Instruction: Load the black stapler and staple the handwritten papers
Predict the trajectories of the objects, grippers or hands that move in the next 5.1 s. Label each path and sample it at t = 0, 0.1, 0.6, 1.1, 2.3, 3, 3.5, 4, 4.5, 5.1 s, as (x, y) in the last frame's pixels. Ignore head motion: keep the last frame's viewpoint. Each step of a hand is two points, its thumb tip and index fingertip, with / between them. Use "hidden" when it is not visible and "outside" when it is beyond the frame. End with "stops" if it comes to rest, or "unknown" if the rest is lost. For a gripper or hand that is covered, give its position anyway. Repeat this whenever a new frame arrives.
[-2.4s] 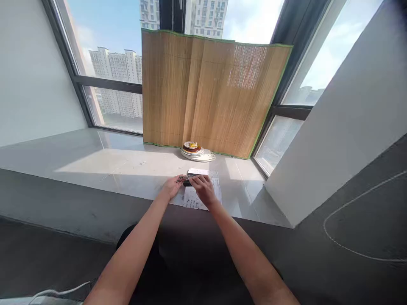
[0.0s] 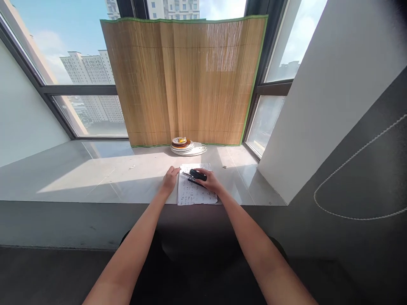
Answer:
black stapler: (197, 176) (196, 177) (197, 177) (197, 176) (197, 176) (197, 177) (197, 177) (221, 182) (208, 181) (200, 182)
handwritten white papers: (197, 186) (197, 186) (197, 186) (197, 186) (197, 186) (197, 186) (197, 186) (219, 190) (206, 188) (198, 191)
left hand: (177, 173)/(181, 171) (178, 172)/(184, 171) (185, 176)/(187, 175) (185, 176)/(186, 176) (185, 175)/(187, 175) (181, 175)/(183, 171) (187, 181)/(189, 169) (182, 176)/(184, 175) (163, 164)/(165, 169) (163, 165)/(162, 173)
right hand: (195, 180)/(192, 171) (195, 180)/(192, 171) (196, 181)/(192, 171) (196, 181)/(192, 171) (196, 181)/(192, 171) (195, 181)/(192, 171) (196, 181)/(192, 171) (220, 185)/(217, 174) (201, 171)/(200, 168) (195, 171)/(192, 170)

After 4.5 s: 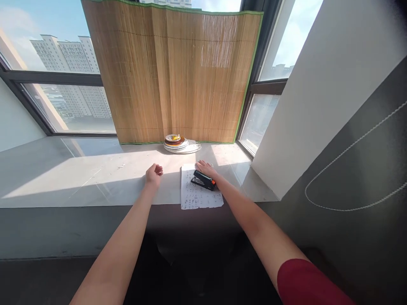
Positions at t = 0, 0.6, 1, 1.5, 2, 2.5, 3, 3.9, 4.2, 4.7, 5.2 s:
black stapler: (203, 180) (195, 182) (205, 181) (204, 179) stops
handwritten white papers: (201, 188) (193, 191) (204, 188) stops
left hand: (157, 164)/(159, 170) (156, 165)/(155, 173) (189, 182)/(192, 179) (187, 181)/(189, 176) (186, 181)/(188, 176) (181, 181)/(187, 177) stops
right hand: (196, 171)/(195, 167) (190, 171)/(187, 170) (202, 168)/(199, 165) (207, 184)/(206, 177) (208, 178)/(208, 175) (217, 174)/(218, 182) (216, 172)/(217, 180) (211, 174)/(216, 179) (210, 174)/(217, 181) (209, 174)/(217, 181) (212, 172)/(218, 182)

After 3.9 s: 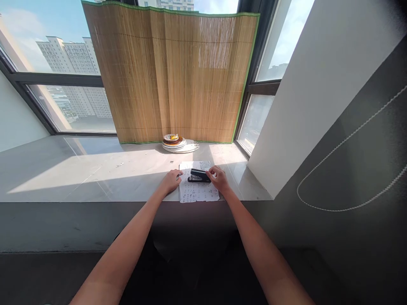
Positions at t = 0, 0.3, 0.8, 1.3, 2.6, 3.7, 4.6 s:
black stapler: (200, 175) (199, 176) (199, 175) (199, 175) (181, 170) (188, 169) (198, 174)
left hand: (179, 178)/(183, 175) (179, 178)/(183, 174) (178, 177)/(183, 173) (178, 178)/(182, 172) (166, 164)/(169, 168) (170, 165)/(173, 168) (173, 168)/(175, 168)
right hand: (207, 171)/(211, 176) (205, 171)/(212, 178) (205, 171)/(212, 178) (207, 169)/(213, 179) (184, 172)/(177, 170) (186, 164)/(183, 160) (206, 167)/(208, 175)

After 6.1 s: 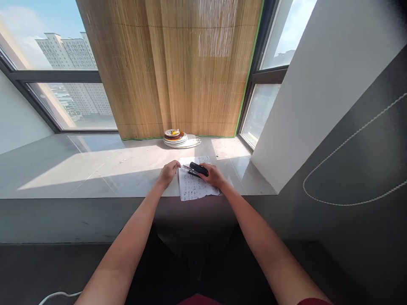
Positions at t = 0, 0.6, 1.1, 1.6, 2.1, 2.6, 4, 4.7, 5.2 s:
black stapler: (198, 170) (198, 170) (197, 171) (197, 170) (197, 171) (197, 169) (218, 159) (212, 159) (211, 159)
left hand: (179, 164)/(180, 168) (182, 168)/(183, 165) (184, 170)/(185, 168) (184, 169)/(185, 168) (185, 169)/(186, 168) (183, 170)/(182, 163) (204, 174)/(211, 167) stops
right hand: (199, 174)/(198, 167) (199, 175)/(196, 167) (198, 174)/(195, 166) (198, 174)/(196, 166) (198, 174)/(196, 167) (199, 173)/(196, 166) (217, 162)/(213, 155) (213, 160)/(207, 154) (213, 160)/(206, 155)

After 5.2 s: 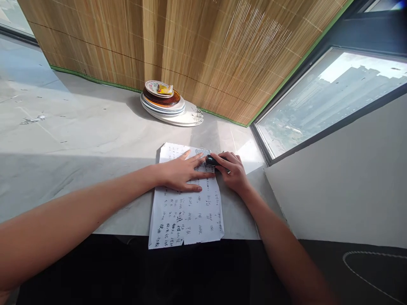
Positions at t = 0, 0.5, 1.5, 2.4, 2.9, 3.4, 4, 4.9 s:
black stapler: (214, 161) (213, 161) (226, 160) (219, 178) (213, 177) (159, 164) (196, 173) (195, 164)
handwritten white papers: (187, 195) (187, 195) (188, 195) (211, 202) (205, 194) (146, 190) (189, 196) (207, 186)
left hand: (202, 190)/(216, 177) (202, 191)/(216, 176) (201, 184)/(212, 167) (164, 124)/(166, 122) (129, 101)/(121, 114) (112, 89)/(108, 111) (183, 151)/(179, 157) (181, 150)/(180, 154)
right hand: (218, 164)/(209, 153) (218, 164)/(207, 153) (223, 163)/(221, 149) (216, 180)/(219, 170) (201, 153)/(206, 145) (148, 144)/(155, 129) (189, 151)/(194, 140) (193, 170)/(189, 161)

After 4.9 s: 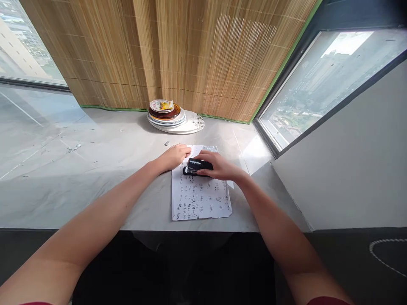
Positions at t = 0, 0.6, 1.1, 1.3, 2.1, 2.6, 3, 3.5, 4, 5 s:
black stapler: (199, 167) (201, 168) (202, 167) (201, 168) (202, 162) (205, 149) (203, 151) (209, 163) (203, 172) (203, 172)
small silver staple strip: hidden hidden hidden hidden hidden hidden hidden (177, 150) (187, 154) (218, 143)
left hand: (187, 156)/(186, 160) (186, 150)/(189, 153) (185, 150)/(189, 151) (185, 149)/(188, 149) (183, 147)/(186, 147) (194, 155)/(185, 154) (193, 155)/(188, 154) (181, 134)/(183, 141) (186, 131)/(195, 140) (166, 138)/(170, 134)
right hand: (198, 172)/(193, 165) (216, 169)/(205, 167) (217, 171)/(206, 172) (216, 173)/(206, 171) (203, 170)/(196, 164) (211, 154)/(198, 147) (205, 158)/(192, 151) (208, 171)/(202, 163) (199, 170)/(191, 158) (220, 143)/(216, 145)

